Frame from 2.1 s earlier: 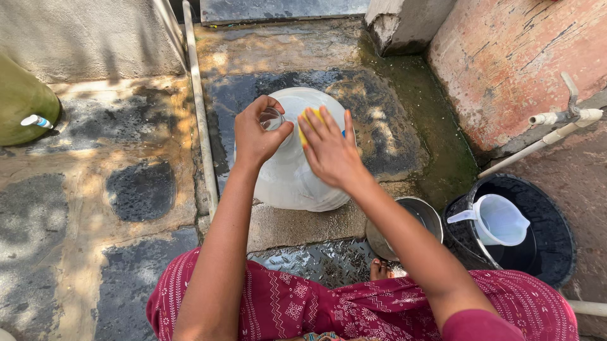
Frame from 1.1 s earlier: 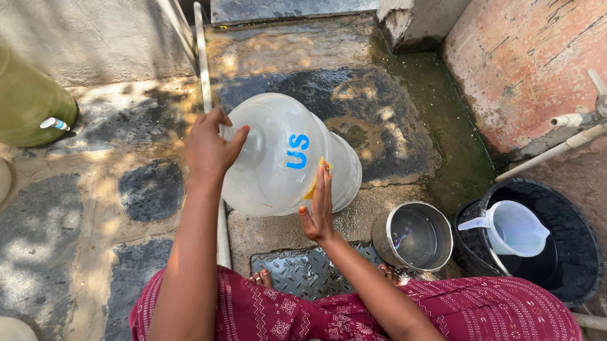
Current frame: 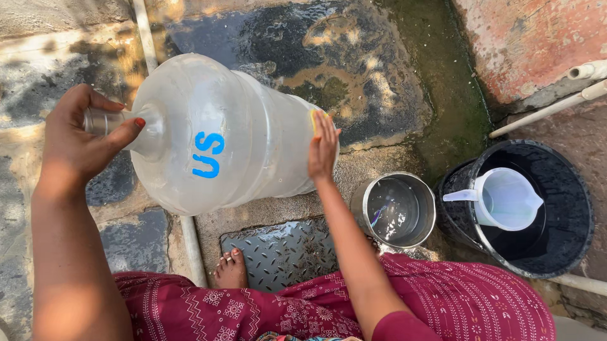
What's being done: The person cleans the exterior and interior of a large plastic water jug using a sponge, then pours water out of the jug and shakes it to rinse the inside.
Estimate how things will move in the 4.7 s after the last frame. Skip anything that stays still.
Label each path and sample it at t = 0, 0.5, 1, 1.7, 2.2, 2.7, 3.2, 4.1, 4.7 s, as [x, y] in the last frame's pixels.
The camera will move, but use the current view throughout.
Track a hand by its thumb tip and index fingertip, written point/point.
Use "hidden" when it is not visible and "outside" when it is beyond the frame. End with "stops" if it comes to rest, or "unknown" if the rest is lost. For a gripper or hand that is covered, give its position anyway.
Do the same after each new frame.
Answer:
large clear plastic water jug: [228, 137] [223, 138] [219, 132] [225, 139] [227, 134] [223, 151] [208, 165] [205, 178] [213, 176]
yellow sponge: [316, 123] [292, 122] [263, 121] [336, 162] [257, 138] [258, 98] [249, 111] [189, 209] [201, 218]
left hand: [140, 127]/[115, 118] [131, 114]/[107, 110] [128, 111]/[103, 109] [125, 113]/[104, 116] [132, 114]/[107, 116] [157, 140]/[119, 123] [158, 147]/[124, 126] [146, 143]/[129, 138] [126, 146]/[106, 145]
right hand: [317, 131]/[315, 106] [360, 148]/[327, 152] [268, 160]/[268, 117] [361, 150]/[331, 153] [276, 169]/[263, 123] [289, 109]/[258, 86] [286, 117]/[255, 87] [167, 285]/[166, 212] [185, 279]/[185, 220]

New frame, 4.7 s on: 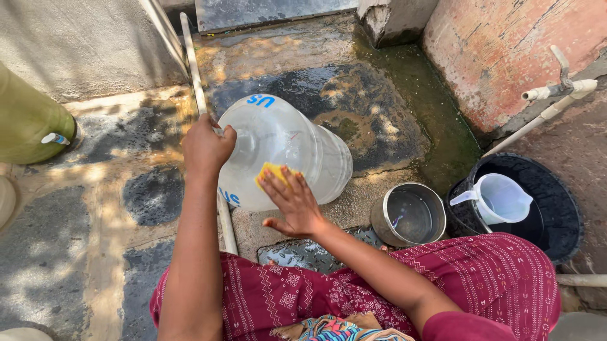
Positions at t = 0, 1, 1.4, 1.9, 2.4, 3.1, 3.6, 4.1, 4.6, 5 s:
large clear plastic water jug: [280, 152] [281, 143] [279, 139] [278, 139] [279, 142] [277, 148] [277, 140] [278, 139] [279, 144] [279, 147]
yellow sponge: [274, 176] [335, 143] [307, 163] [346, 149] [352, 161] [332, 147] [347, 149] [352, 159] [353, 158] [354, 170]
left hand: [229, 127]/[214, 128] [230, 120]/[219, 117] [224, 115]/[212, 115] [229, 117]/[217, 112] [216, 120]/[209, 117] [209, 117]/[200, 120] [215, 116]/[204, 111] [220, 107]/[209, 109] [216, 116]/[205, 119] [214, 117]/[200, 118]
right hand: [262, 221]/[262, 179] [338, 156]/[341, 138] [293, 193]/[310, 153] [344, 154]/[346, 143] [365, 153]/[352, 163] [330, 152]/[331, 143] [356, 150]/[351, 144] [350, 165]/[357, 157] [370, 155]/[348, 156] [375, 163]/[354, 167]

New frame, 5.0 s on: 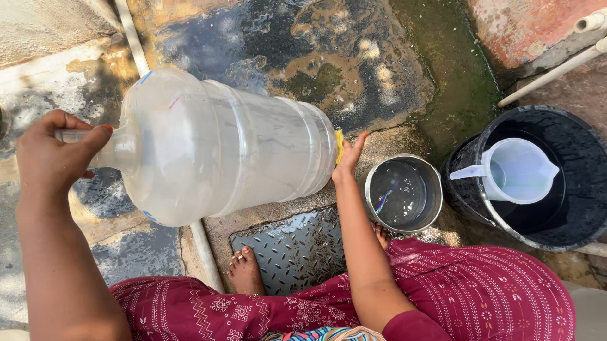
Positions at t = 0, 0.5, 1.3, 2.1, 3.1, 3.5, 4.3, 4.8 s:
large clear plastic water jug: [220, 147] [219, 145] [220, 150] [202, 164] [201, 169] [210, 160] [219, 143] [220, 142]
yellow sponge: [339, 145] [245, 132] [216, 90] [211, 123] [187, 177] [208, 220] [264, 137] [321, 137]
left hand: [105, 130]/[86, 134] [105, 128]/[86, 134] [112, 137]/[93, 134] [120, 138]/[99, 137] [125, 142]/[100, 136] [131, 134]/[107, 130] [126, 122]/[102, 120] [127, 128]/[108, 124]
right hand: [362, 137]/[339, 137] [268, 163]/[262, 126] [238, 88]/[216, 75] [222, 134]/[217, 98] [163, 238]/[169, 167] [180, 262]/[189, 217] [271, 172]/[275, 121] [318, 150]/[328, 127]

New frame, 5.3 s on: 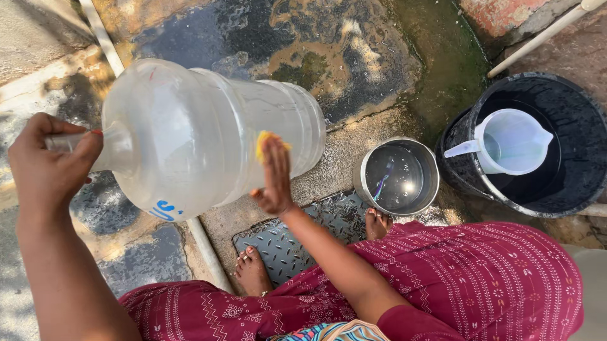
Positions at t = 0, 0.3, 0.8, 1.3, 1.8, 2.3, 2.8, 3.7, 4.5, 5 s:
large clear plastic water jug: [207, 137] [209, 141] [208, 147] [204, 145] [206, 143] [204, 144] [209, 143] [212, 143] [195, 161] [199, 164]
yellow sponge: [268, 146] [330, 132] [319, 123] [320, 116] [327, 134] [322, 132] [315, 152] [247, 126] [187, 123] [195, 128]
left hand: [95, 135]/[82, 140] [97, 134]/[81, 144] [108, 142]/[73, 146] [101, 148]/[68, 151] [104, 140]/[67, 146] [106, 139]/[65, 142] [111, 140]/[71, 145] [121, 142]/[80, 134] [125, 143]/[91, 138] [137, 145]/[100, 137]
right hand: [257, 192]/[269, 143] [345, 130]/[326, 127] [319, 122]/[326, 114] [316, 121]/[324, 110] [348, 133]/[331, 131] [315, 142]/[323, 125] [300, 171]/[316, 147] [255, 177]/[249, 126] [187, 157]/[186, 111] [172, 178]/[182, 116]

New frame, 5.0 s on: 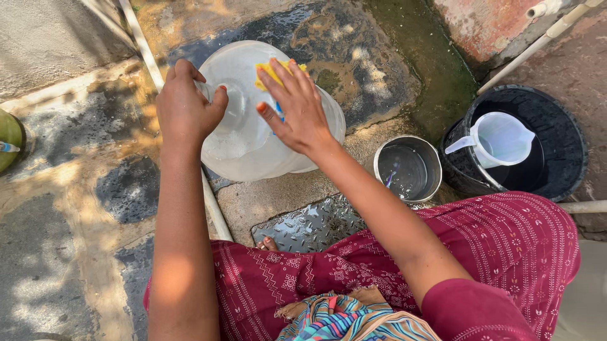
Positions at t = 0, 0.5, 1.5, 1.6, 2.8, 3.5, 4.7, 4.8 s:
large clear plastic water jug: [266, 114] [267, 110] [262, 100] [261, 97] [264, 119] [261, 126] [275, 148] [275, 144]
yellow sponge: [275, 76] [304, 98] [309, 118] [337, 112] [344, 103] [325, 102] [279, 90] [272, 113]
left hand: [221, 93]/[196, 83] [220, 87]/[195, 80] [204, 84]/[179, 78] [196, 85]/[175, 79] [174, 97]/[158, 101] [188, 100]/[161, 97] [242, 110]/[213, 102] [238, 107]/[210, 101]
right hand: [257, 110]/[261, 71] [293, 142]/[307, 100] [303, 147]/[315, 115] [329, 126]/[340, 110] [356, 96]/[343, 98] [328, 102]/[325, 97] [254, 126]/[263, 83] [238, 168]/[257, 110]

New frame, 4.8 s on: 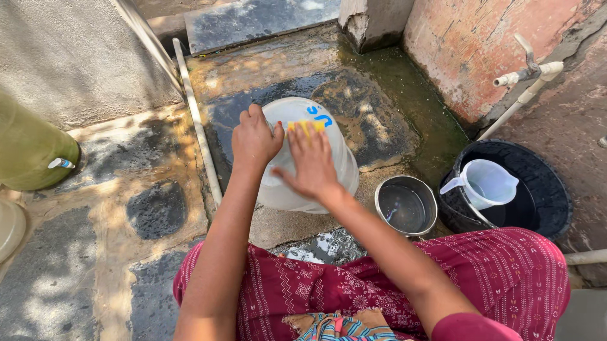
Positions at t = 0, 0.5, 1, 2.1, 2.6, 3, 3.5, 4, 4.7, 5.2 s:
large clear plastic water jug: [302, 156] [290, 151] [288, 146] [283, 146] [283, 150] [282, 152] [282, 152] [291, 145] [283, 143] [285, 140]
yellow sponge: [304, 130] [327, 127] [326, 139] [315, 131] [333, 139] [345, 145] [350, 144] [320, 119] [280, 162] [320, 156]
left hand: [278, 124]/[258, 117] [259, 123]/[239, 117] [252, 121]/[235, 115] [221, 134]/[209, 132] [219, 131]/[206, 132] [221, 126]/[206, 132] [222, 129]/[203, 127] [246, 125]/[229, 123] [240, 125]/[226, 122] [241, 122]/[227, 119]
right hand: [272, 169]/[293, 127] [317, 154]/[330, 125] [319, 170]/[327, 145] [320, 157]/[312, 136] [370, 161]/[338, 171] [343, 143]/[344, 142] [348, 148]/[345, 141] [321, 140]/[315, 119] [263, 208]/[265, 168] [302, 183]/[316, 152]

